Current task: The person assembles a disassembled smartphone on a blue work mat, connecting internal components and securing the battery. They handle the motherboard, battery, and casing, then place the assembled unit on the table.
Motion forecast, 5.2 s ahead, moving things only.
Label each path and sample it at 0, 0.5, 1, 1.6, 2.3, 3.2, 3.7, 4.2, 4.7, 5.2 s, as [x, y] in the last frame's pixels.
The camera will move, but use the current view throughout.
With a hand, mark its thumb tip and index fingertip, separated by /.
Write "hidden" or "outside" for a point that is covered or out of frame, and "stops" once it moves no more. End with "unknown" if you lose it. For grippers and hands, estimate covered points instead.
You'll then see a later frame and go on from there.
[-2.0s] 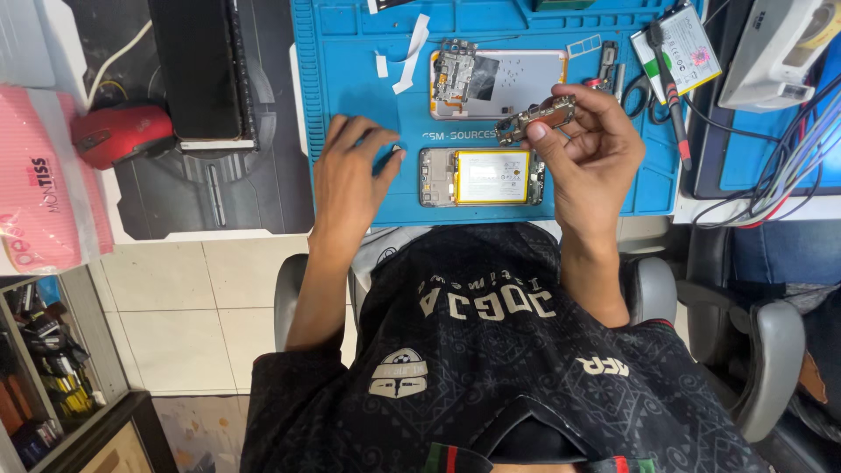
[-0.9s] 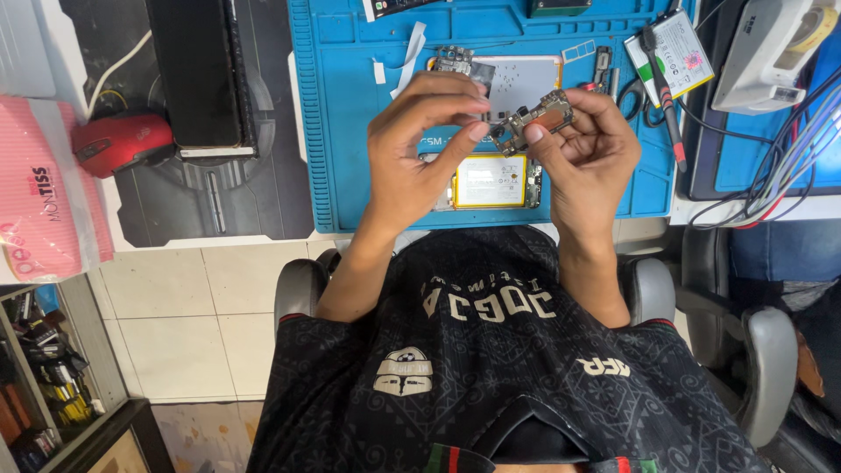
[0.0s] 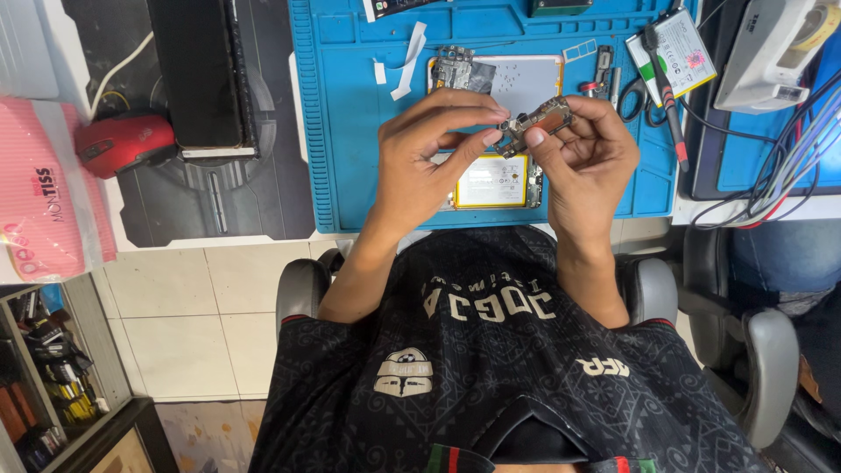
right hand: [535, 132]/[560, 104] [534, 132]/[559, 104] [535, 132]/[564, 113] [555, 121]/[575, 115] [530, 128]/[566, 104] [524, 130]/[551, 99] [526, 132]/[551, 106] [524, 133]/[544, 117] stops

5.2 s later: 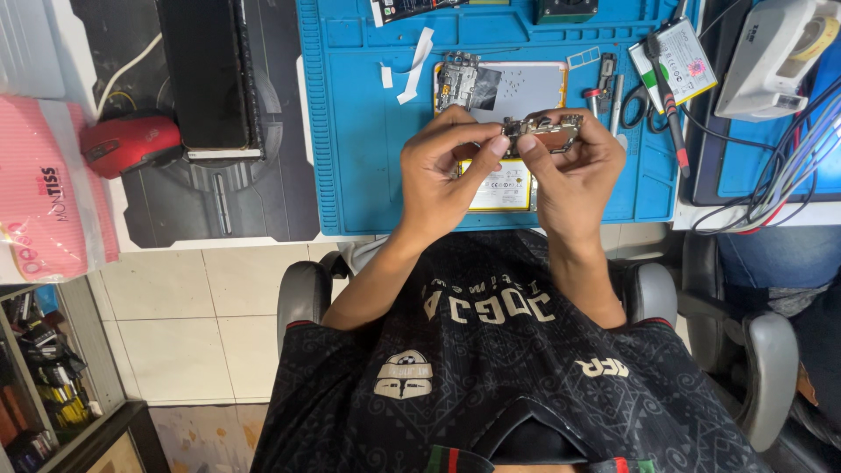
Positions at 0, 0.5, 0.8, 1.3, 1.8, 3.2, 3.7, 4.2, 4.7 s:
phone motherboard with copper shield: [543, 133] [538, 128] [535, 128] [522, 132] [538, 148] [463, 116] [479, 99] [508, 101] [519, 95]
left hand: [502, 144]/[504, 130] [499, 141]/[501, 127] [496, 135]/[501, 119] [508, 135]/[500, 125] [517, 148]/[516, 136] [437, 118]/[445, 112] [462, 123]/[462, 95] [483, 119]/[479, 102] [489, 117]/[490, 107]
right hand: [525, 137]/[544, 123] [524, 130]/[552, 93] [534, 127]/[547, 114] [522, 135]/[533, 129] [534, 149]/[564, 109] [509, 124]/[505, 108] [523, 117]/[525, 102] [544, 116]/[544, 106] [533, 118]/[547, 107]

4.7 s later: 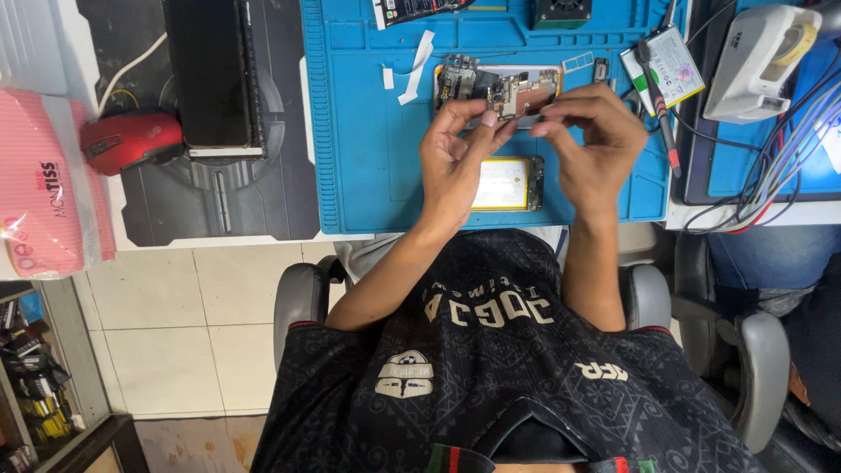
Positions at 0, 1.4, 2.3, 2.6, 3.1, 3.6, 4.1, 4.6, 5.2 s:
phone motherboard with copper shield: [522, 96] [533, 111] [534, 116] [536, 120] [539, 124] [537, 129] [535, 133] [534, 140] [538, 133]
small phone camera module: hidden [504, 116] [506, 115] [508, 116] [510, 120] [508, 124] [507, 128] stops
left hand: [492, 117]/[493, 108] [495, 130]/[500, 126] [494, 134]/[495, 125] [493, 135]/[496, 123] [494, 134]/[498, 127] [494, 138]/[496, 130] [495, 136]/[497, 127] [493, 142]/[497, 138] [493, 144]/[499, 133]
right hand: [535, 117]/[548, 107] [493, 136]/[512, 120] [505, 132]/[517, 122] [502, 136]/[516, 124] [500, 143]/[523, 128] [498, 146]/[518, 136] [505, 148]/[518, 136] [505, 158]/[516, 146] [513, 149]/[529, 139]

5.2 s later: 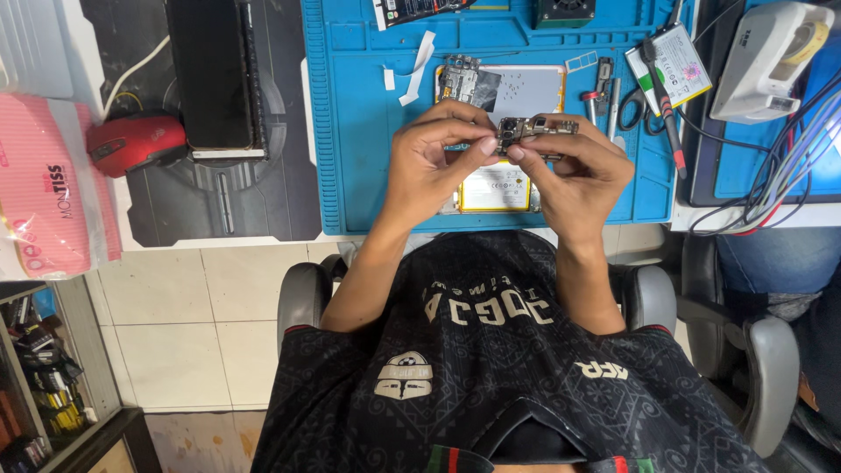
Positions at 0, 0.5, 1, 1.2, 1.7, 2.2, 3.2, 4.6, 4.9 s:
phone motherboard with copper shield: [537, 133] [534, 132] [533, 134] [530, 135] [527, 129] [538, 126] [434, 182] [456, 192] [454, 194]
left hand: [492, 144]/[498, 133] [491, 144]/[487, 137] [494, 141]/[496, 137] [493, 138]/[486, 138] [488, 137]/[485, 139] [439, 151]/[443, 120] [432, 217]/[430, 143] [449, 231]/[451, 164] [447, 231]/[454, 166]
right hand: [513, 149]/[528, 139] [511, 150]/[533, 123] [513, 141]/[591, 74] [508, 147]/[559, 84] [531, 136]/[542, 120] [543, 128]/[558, 101] [468, 161]/[451, 132] [480, 173]/[472, 144] [484, 182]/[480, 150]

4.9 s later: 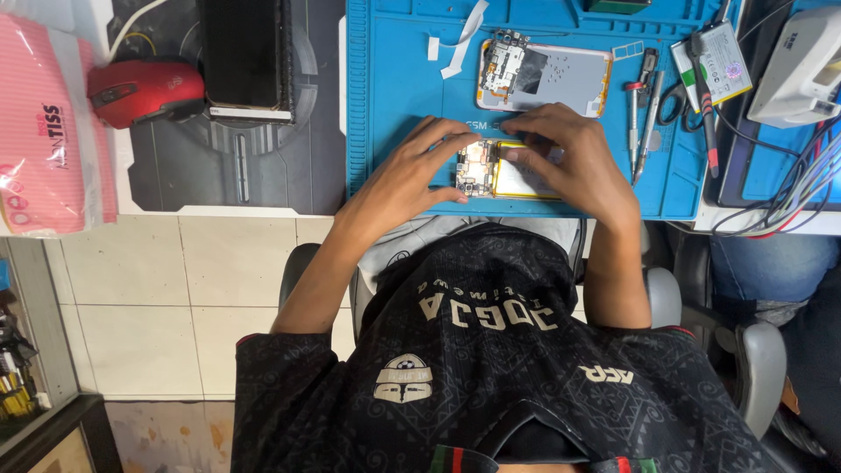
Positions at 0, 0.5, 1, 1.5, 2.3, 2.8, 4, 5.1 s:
left hand: [463, 207]/[478, 139] [464, 207]/[479, 142] [464, 208]/[485, 160] [466, 208]/[486, 161] [463, 209]/[483, 163] [469, 214]/[487, 164] [469, 211]/[489, 164] [468, 210]/[496, 158]
right hand: [508, 158]/[507, 124] [508, 157]/[510, 124] [506, 157]/[507, 124] [501, 171]/[504, 130] [496, 189]/[493, 138] [495, 197]/[491, 169] [500, 190]/[497, 149] [498, 188]/[499, 152]

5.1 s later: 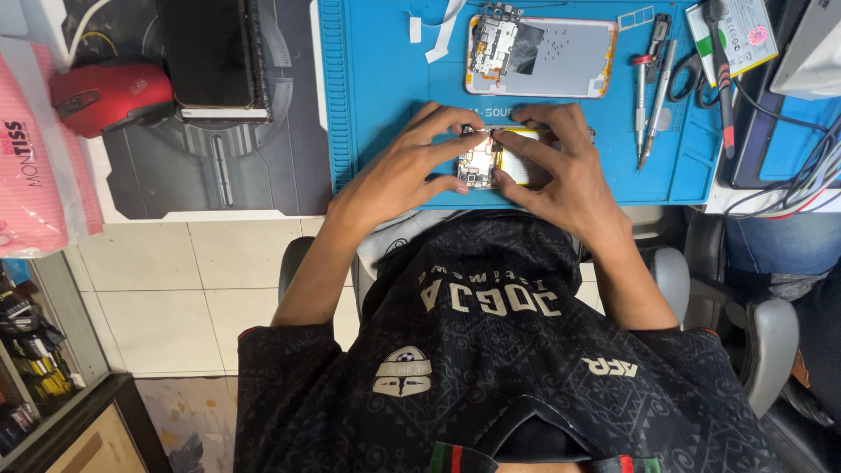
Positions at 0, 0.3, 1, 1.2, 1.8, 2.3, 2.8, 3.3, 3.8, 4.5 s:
left hand: [467, 199]/[496, 143] [470, 201]/[496, 141] [464, 197]/[485, 137] [467, 194]/[478, 126] [465, 189]/[473, 135] [462, 190]/[466, 140] [460, 192]/[465, 131] [457, 195]/[473, 135] [455, 197]/[464, 153] [459, 202]/[461, 169]

